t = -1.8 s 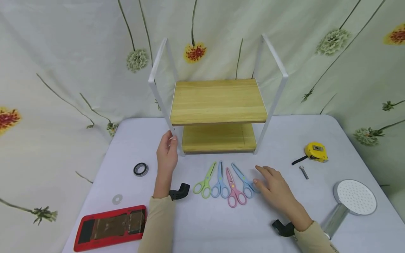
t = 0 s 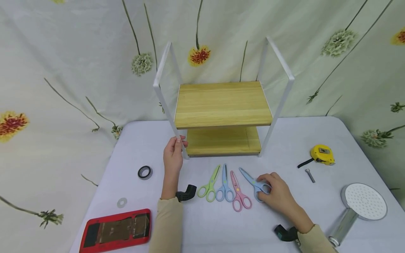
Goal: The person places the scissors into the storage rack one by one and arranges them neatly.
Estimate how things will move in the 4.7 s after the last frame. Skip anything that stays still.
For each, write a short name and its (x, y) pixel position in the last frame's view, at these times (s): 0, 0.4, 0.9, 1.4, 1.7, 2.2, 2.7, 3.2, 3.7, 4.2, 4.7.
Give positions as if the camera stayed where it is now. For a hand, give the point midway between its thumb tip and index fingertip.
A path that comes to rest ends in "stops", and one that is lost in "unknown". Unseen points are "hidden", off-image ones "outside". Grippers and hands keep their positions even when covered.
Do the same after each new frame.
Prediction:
blue scissors: (255, 184) (257, 184) (243, 170) (209, 129) (193, 108) (186, 106) stops
right hand: (250, 186) (250, 189) (236, 175) (201, 140) (181, 116) (172, 114) (172, 113) (206, 130) (234, 161) (236, 187) (233, 194)

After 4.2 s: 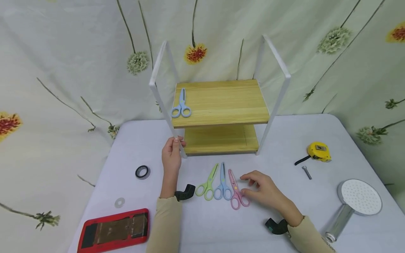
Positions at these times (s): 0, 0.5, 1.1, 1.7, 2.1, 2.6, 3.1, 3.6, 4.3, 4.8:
pink scissors: (237, 191) (237, 188) (244, 185) (248, 183) (243, 181) (217, 142) (206, 102) (202, 103) stops
right hand: (233, 185) (230, 192) (238, 188) (238, 189) (235, 184) (207, 151) (193, 111) (189, 112) (189, 112) (205, 117)

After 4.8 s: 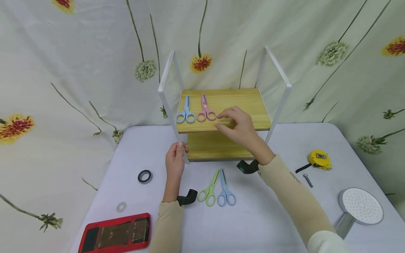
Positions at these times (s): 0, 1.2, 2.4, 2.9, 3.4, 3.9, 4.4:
blue scissors: (225, 190) (226, 190) (234, 187) (232, 186) (223, 149) (223, 103) (225, 109)
right hand: (210, 122) (219, 190) (224, 180) (221, 187) (213, 154) (213, 106) (216, 109)

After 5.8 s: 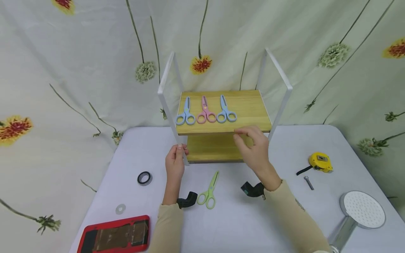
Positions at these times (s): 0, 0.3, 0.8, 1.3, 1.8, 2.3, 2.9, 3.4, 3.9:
green scissors: (210, 191) (210, 191) (210, 191) (210, 191) (209, 196) (211, 196) (217, 191) (217, 191) (215, 170)
right hand: (227, 133) (227, 154) (222, 160) (203, 189) (199, 202) (204, 200) (208, 197) (208, 195) (205, 176)

